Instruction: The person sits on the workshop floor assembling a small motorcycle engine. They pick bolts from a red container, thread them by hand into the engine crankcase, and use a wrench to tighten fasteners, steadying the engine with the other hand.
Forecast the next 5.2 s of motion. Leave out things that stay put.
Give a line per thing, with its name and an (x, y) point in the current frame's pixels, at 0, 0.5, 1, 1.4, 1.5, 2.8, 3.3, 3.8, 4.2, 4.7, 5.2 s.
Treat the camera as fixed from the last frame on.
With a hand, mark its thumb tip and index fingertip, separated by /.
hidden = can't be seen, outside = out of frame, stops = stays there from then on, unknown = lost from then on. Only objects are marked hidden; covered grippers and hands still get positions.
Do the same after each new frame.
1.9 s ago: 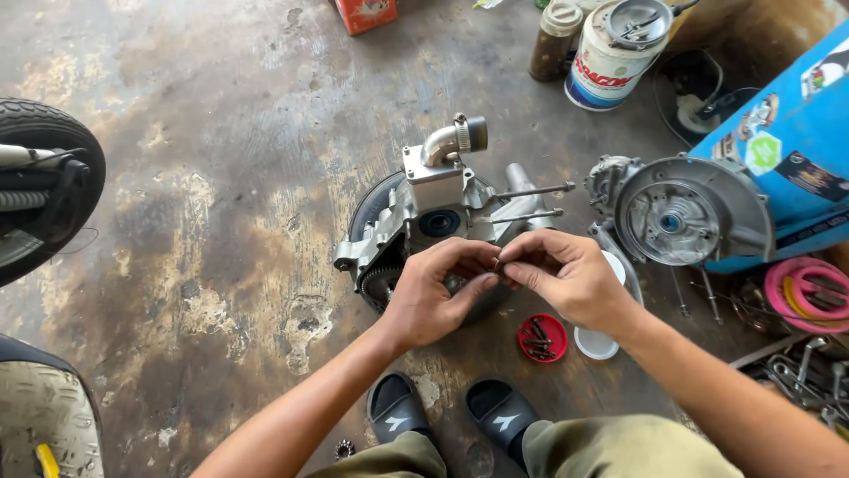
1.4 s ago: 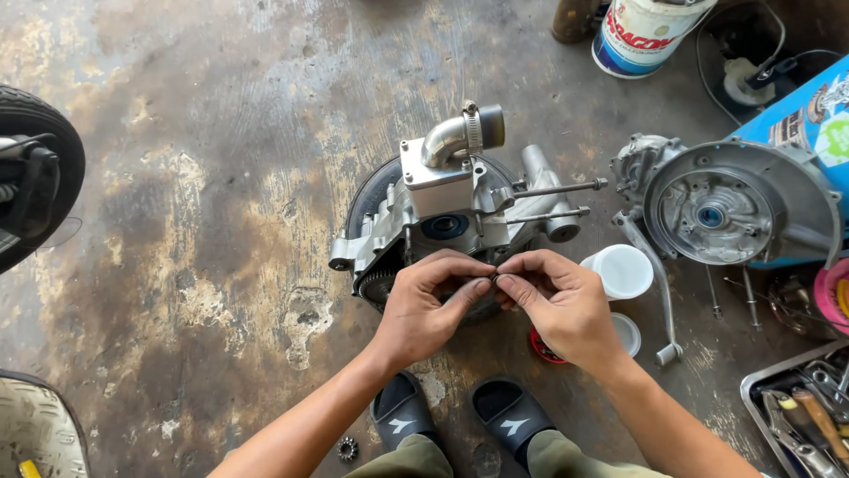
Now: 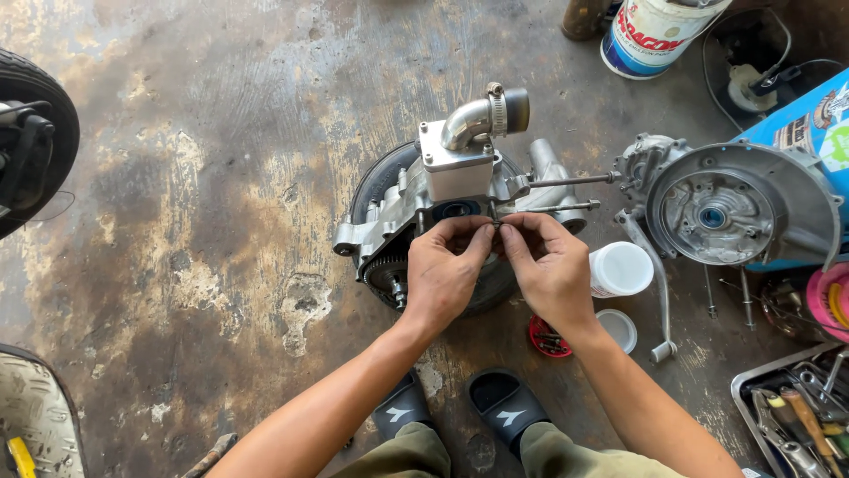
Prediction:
small silver hex nut: hidden hidden hidden hidden hidden hidden hidden (576, 337) (561, 318) (507, 226) (497, 223)
left hand: (486, 230)/(489, 222) (484, 227)/(484, 218) (478, 228)/(480, 219) (537, 316)/(542, 314) (542, 324)/(547, 319) (518, 313)/(520, 315) (518, 310)/(518, 312) (543, 329)/(554, 325) (524, 316)/(534, 312) (482, 233)/(489, 210) (478, 229)/(486, 205)
right hand: (500, 229)/(499, 224) (500, 225)/(497, 222) (500, 223)/(495, 221) (573, 313)/(568, 303) (568, 313)/(566, 306) (553, 340)/(556, 334) (560, 327)/(570, 322) (583, 347)/(581, 322) (564, 328)/(566, 307) (503, 228)/(512, 218) (496, 223)/(503, 215)

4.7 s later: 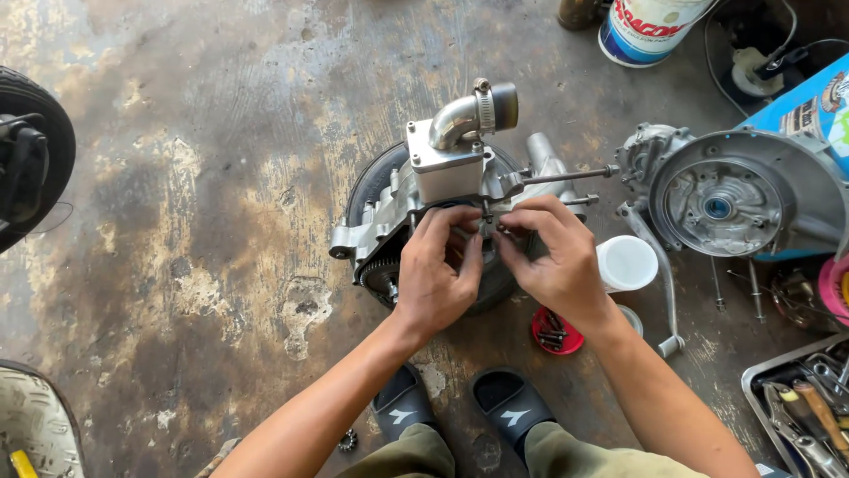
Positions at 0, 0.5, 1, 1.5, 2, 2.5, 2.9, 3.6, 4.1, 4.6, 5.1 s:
left hand: (473, 234)/(479, 210) (470, 229)/(476, 205) (468, 229)/(476, 205) (469, 237)/(483, 194) stops
right hand: (494, 227)/(502, 217) (487, 223)/(494, 215) (484, 218)/(493, 214) (483, 219)/(499, 217) (485, 212)/(498, 222) (487, 219)/(501, 224) (483, 216)/(503, 229) (485, 219)/(502, 222) (488, 221)/(496, 220) (490, 230)/(498, 220) (489, 222)/(493, 214)

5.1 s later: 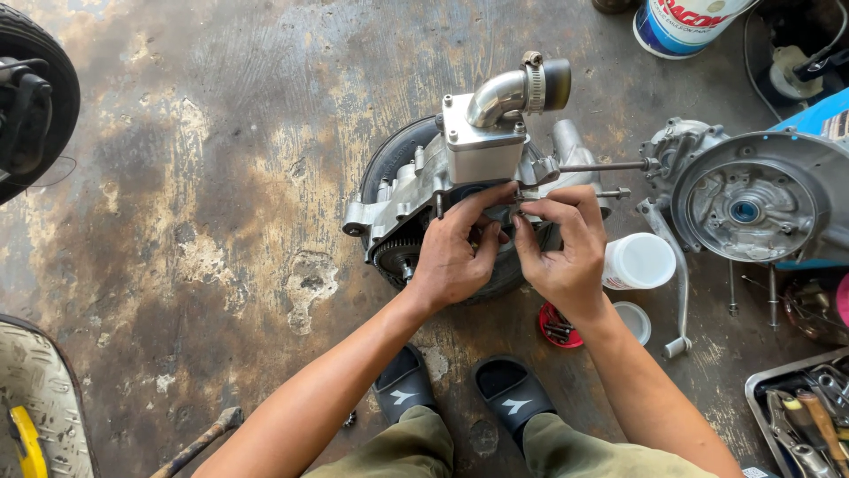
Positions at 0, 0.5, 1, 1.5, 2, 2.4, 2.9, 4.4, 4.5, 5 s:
right hand: (517, 209)/(523, 200) (516, 208)/(525, 203) (510, 206)/(522, 204) (501, 199)/(530, 209) (505, 200)/(527, 217) (505, 202)/(522, 211) (508, 201)/(530, 203) (506, 205)/(527, 219) (509, 202)/(528, 224) (502, 223)/(521, 224)

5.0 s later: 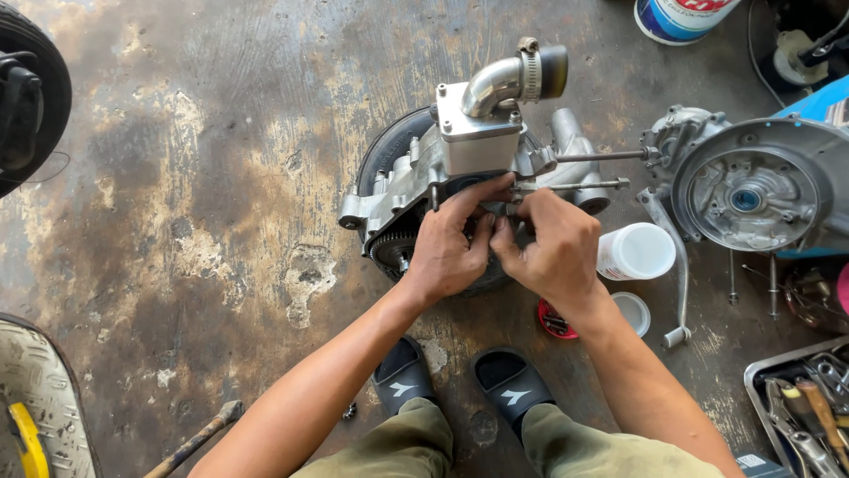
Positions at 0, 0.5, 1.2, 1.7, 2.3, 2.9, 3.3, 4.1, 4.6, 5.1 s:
left hand: (486, 212)/(509, 172) (485, 217)/(506, 173) (485, 216)/(511, 179) (480, 218)/(508, 178) (514, 269)/(520, 236) (523, 314)/(532, 307) (521, 311)/(531, 306) (518, 308)/(528, 306) (518, 310)/(527, 305) (511, 308)/(523, 305)
right hand: (499, 216)/(519, 217) (504, 215)/(516, 225) (503, 220)/(522, 219) (515, 215)/(533, 224) (591, 268)/(586, 260) (572, 293)/(565, 287) (562, 298)/(563, 290) (566, 289)/(566, 283) (587, 277)/(584, 272) (543, 295)/(542, 294)

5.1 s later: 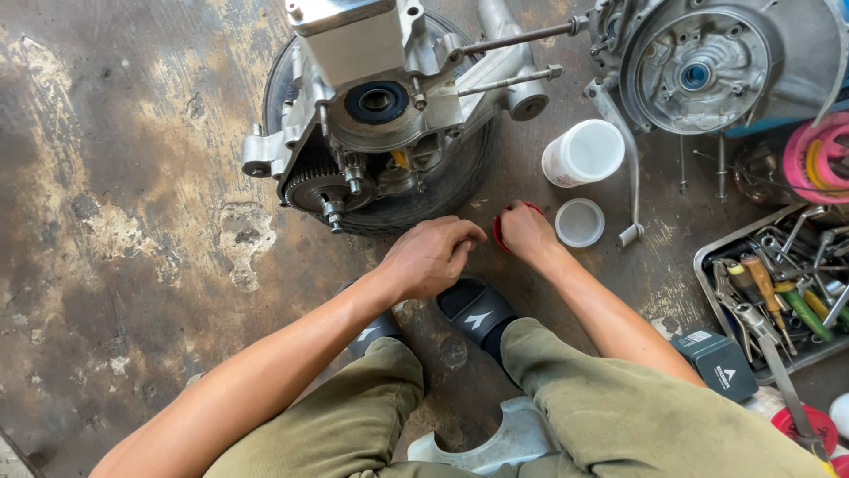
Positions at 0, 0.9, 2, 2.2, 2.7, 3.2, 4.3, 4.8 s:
small metal washer: hidden (483, 229) (445, 195) (446, 195) (441, 188) (438, 180) hidden hidden
left hand: (467, 242)/(481, 236) (468, 248)/(472, 228) (441, 202)/(444, 197) (444, 200)/(447, 195) (437, 191)/(445, 185) (430, 192)/(438, 177) (442, 213)/(456, 205) (455, 222)/(468, 220)
right hand: (510, 223)/(510, 221) (491, 230)/(492, 229) (455, 206)/(451, 191) (450, 207)/(451, 192) (445, 195)/(445, 180) (441, 184)/(443, 171) (525, 199)/(527, 186) (530, 242)/(528, 241)

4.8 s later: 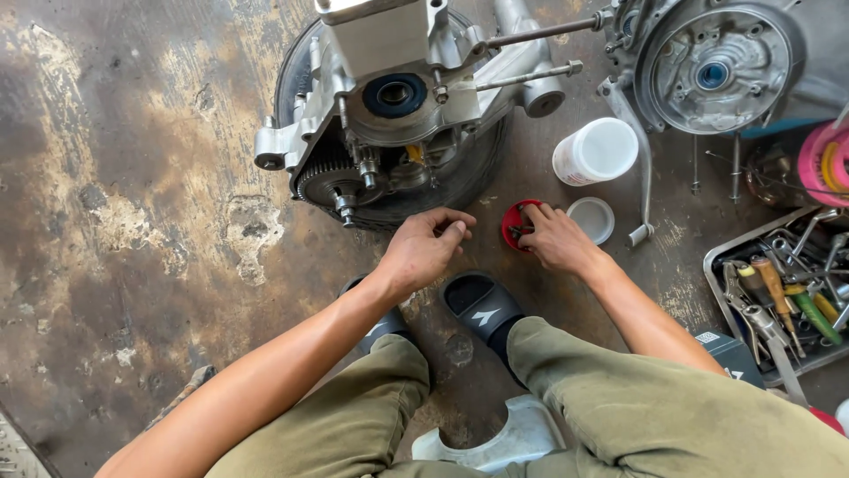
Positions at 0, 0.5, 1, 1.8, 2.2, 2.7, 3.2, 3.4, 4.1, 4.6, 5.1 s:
small silver hex nut: hidden (515, 232) (495, 224) (435, 179) (431, 174) (430, 174) (430, 173) (431, 173) (434, 182) stops
left hand: (457, 226)/(470, 224) (455, 228)/(468, 226) (449, 219)/(464, 214) (424, 204)/(434, 172) (424, 206)/(432, 170) (424, 209)/(433, 175) (422, 207)/(435, 181) (421, 207)/(434, 180) (413, 217)/(431, 201) (391, 203)/(412, 193) (365, 185)/(386, 170)
right hand: (530, 244)/(528, 244) (517, 237)/(516, 228) (501, 239)/(505, 218) (435, 181)/(441, 171) (437, 172)/(439, 166) (429, 174)/(440, 169) (426, 174)/(441, 174) (421, 172)/(448, 179) (426, 184)/(445, 180) (421, 182)/(452, 182) (414, 181)/(448, 184)

